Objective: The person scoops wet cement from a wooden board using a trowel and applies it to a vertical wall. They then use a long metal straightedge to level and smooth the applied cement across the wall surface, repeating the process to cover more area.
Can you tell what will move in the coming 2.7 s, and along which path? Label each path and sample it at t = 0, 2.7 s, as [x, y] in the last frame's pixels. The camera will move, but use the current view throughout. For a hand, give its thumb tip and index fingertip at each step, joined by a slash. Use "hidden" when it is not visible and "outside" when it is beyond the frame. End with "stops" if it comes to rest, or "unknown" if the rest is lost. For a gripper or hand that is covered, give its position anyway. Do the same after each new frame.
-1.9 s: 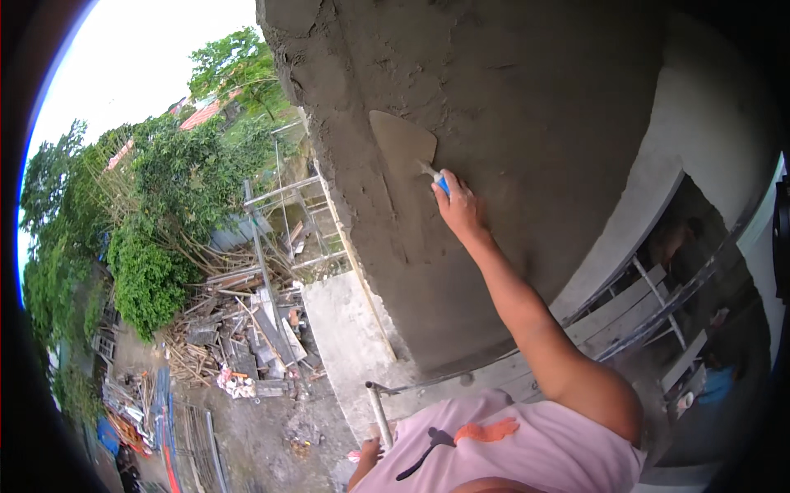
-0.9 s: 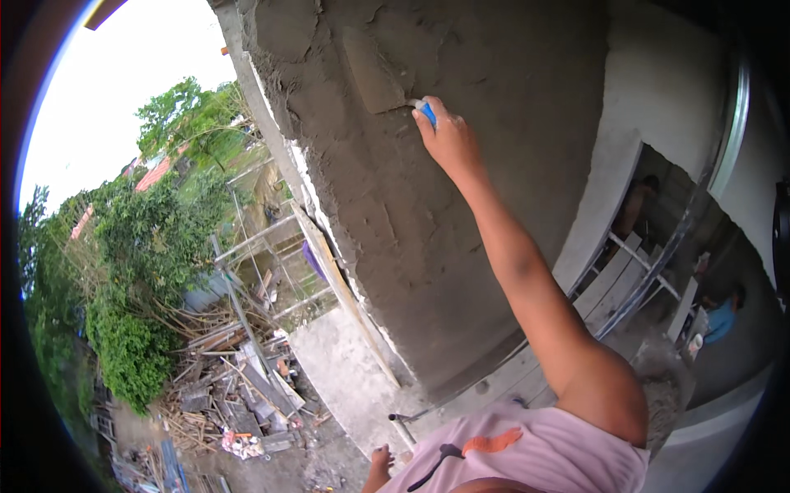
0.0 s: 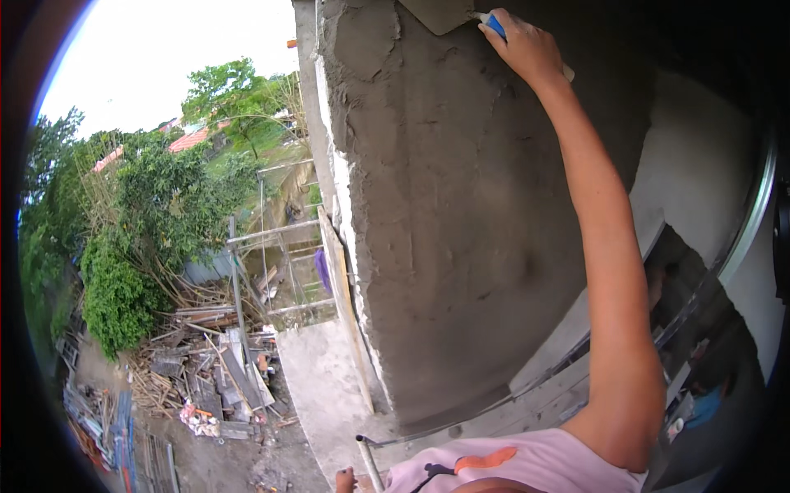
pointed trowel with blue and wooden handle: [457, 14] [434, 24]
right hand: [488, 29]/[502, 21] [460, 32]/[470, 23]

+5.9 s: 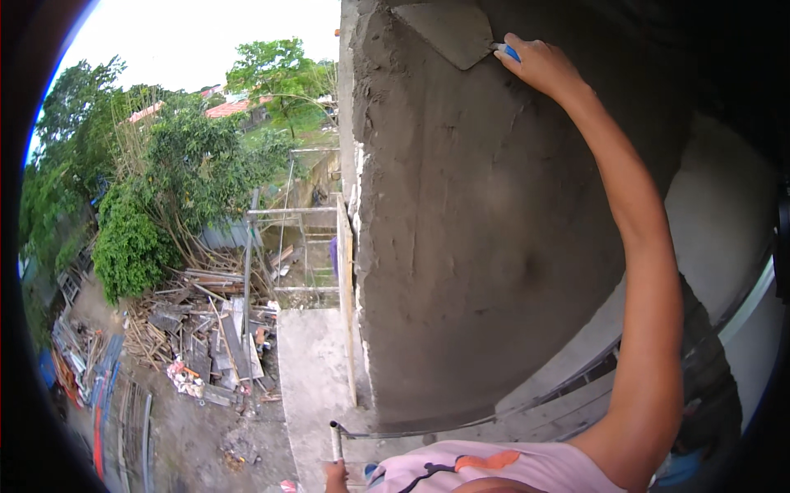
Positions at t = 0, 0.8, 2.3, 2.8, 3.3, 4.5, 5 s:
pointed trowel with blue and wooden handle: [472, 42] [461, 47] [457, 38] [455, 45] [456, 38] [472, 89] [459, 100]
right hand: [502, 52]/[515, 45] [495, 49]/[499, 33] [486, 43]/[502, 35] [484, 55]/[497, 46] [480, 57]/[495, 48] [496, 109]/[509, 100] [486, 120]/[499, 111]

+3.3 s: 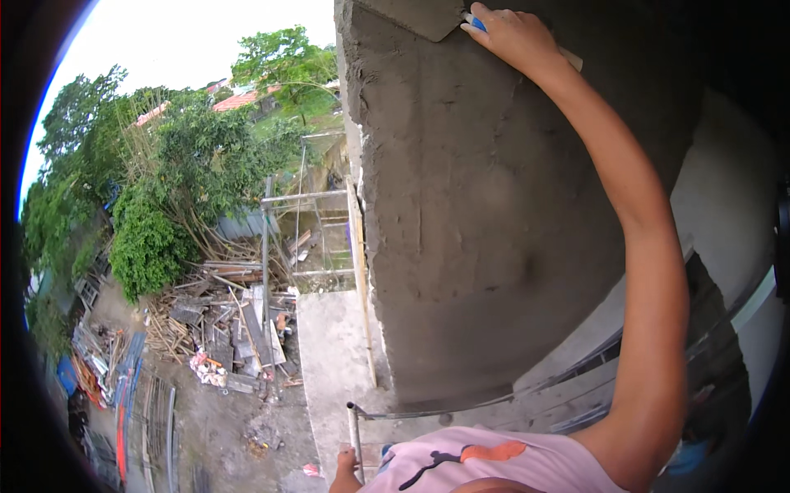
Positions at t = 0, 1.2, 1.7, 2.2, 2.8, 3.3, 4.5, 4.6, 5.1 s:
pointed trowel with blue and wooden handle: [446, 15] [468, 64] [455, 77] [454, 77] [454, 95] [453, 92] [439, 92] [450, 116] [453, 131]
left hand: [354, 447]/[352, 452] [355, 444]/[355, 449] [355, 447]/[353, 450] [354, 449]/[352, 454] [354, 444]/[351, 449] [352, 442]/[348, 445] [352, 438]/[351, 442] stops
right hand: [472, 32]/[487, 22] [494, 83]/[507, 73] [484, 95]/[497, 85] [479, 98]/[490, 86] [480, 116]/[491, 106] [479, 115]/[488, 103] [470, 112]/[479, 101] [481, 136]/[489, 126] [482, 153]/[490, 143]

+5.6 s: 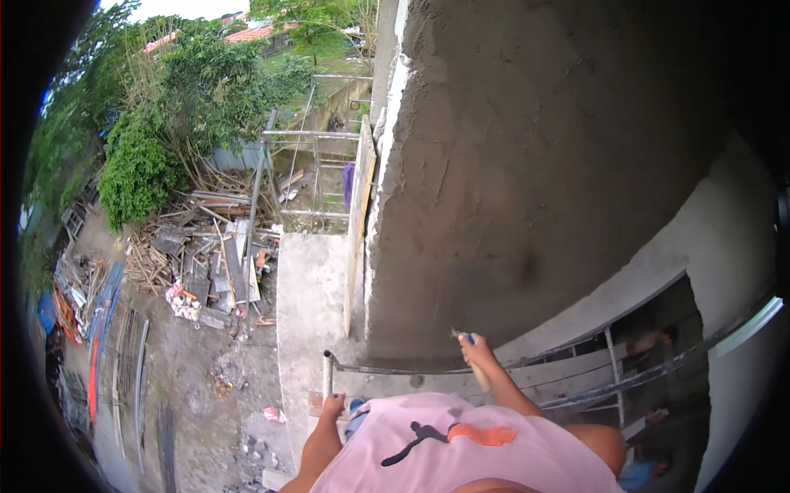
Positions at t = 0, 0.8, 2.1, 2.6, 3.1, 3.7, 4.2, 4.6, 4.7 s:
pointed trowel with blue and wooden handle: [452, 332] [434, 254] [441, 158] [442, 139] [443, 148] [449, 149] [450, 143] [453, 129] [453, 124]
left hand: [343, 392]/[342, 398] [450, 280]/[460, 287] [462, 185]/[469, 193] [469, 166]/[475, 176] [465, 172]/[473, 181] [473, 171]/[481, 179] [472, 165]/[480, 172] [477, 152]/[484, 161] [477, 147]/[483, 156]
right hand: [460, 336]/[464, 345] [466, 326]/[470, 291] [490, 230]/[489, 199] [492, 214]/[491, 185] [494, 216]/[491, 187] [501, 212]/[499, 184] [500, 208]/[499, 179] [504, 197]/[503, 168] [504, 193]/[502, 164]

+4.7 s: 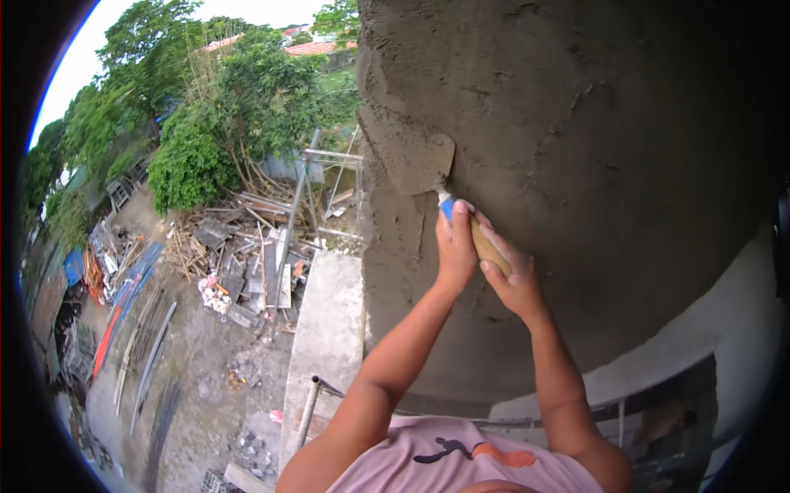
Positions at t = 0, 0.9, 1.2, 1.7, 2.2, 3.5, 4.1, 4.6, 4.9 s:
pointed trowel with blue and wooden handle: [432, 174] [429, 134] [435, 151] [438, 97] [439, 53] outside outside [352, 293] [297, 374]
left hand: [459, 203]/[472, 213] [458, 167]/[472, 179] [464, 178]/[477, 189] [468, 124]/[484, 143] [471, 75]/[487, 92] outside outside [367, 308]/[374, 313] [284, 366]/[297, 366]
right hand: [487, 262]/[488, 226] [486, 234]/[488, 195] [491, 241]/[492, 204] [499, 197]/[500, 157] [509, 148]/[507, 104] [527, 45]/[519, 24] [522, 46]/[521, 23] [485, 391]/[490, 383] [471, 476]/[475, 478]

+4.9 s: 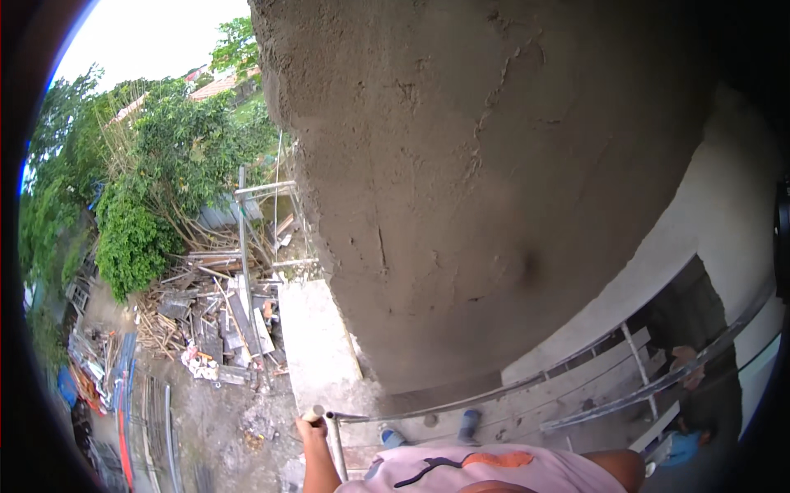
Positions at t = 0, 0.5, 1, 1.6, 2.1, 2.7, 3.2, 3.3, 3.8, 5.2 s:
pointed trowel with blue and wooden handle: [311, 419] [326, 449] [337, 403] [426, 345] [474, 168] [443, 158] [439, 161] [438, 164] [451, 202] [433, 222]
left hand: [296, 416]/[307, 411] [329, 441]/[339, 445] [366, 414]/[370, 419] [428, 398]/[423, 375] [340, 421]/[335, 421] [336, 415]/[334, 418] [342, 412]/[342, 416] [340, 413]/[339, 417] [336, 422]/[336, 426] [327, 428]/[326, 431]
right hand: [516, 446]/[520, 446] [458, 409]/[459, 403] [416, 432]/[413, 421] [429, 378]/[439, 364] [475, 217]/[499, 209] [455, 199]/[476, 180] [453, 202]/[474, 187] [452, 203]/[472, 187] [465, 234]/[481, 220] [459, 248]/[467, 231]

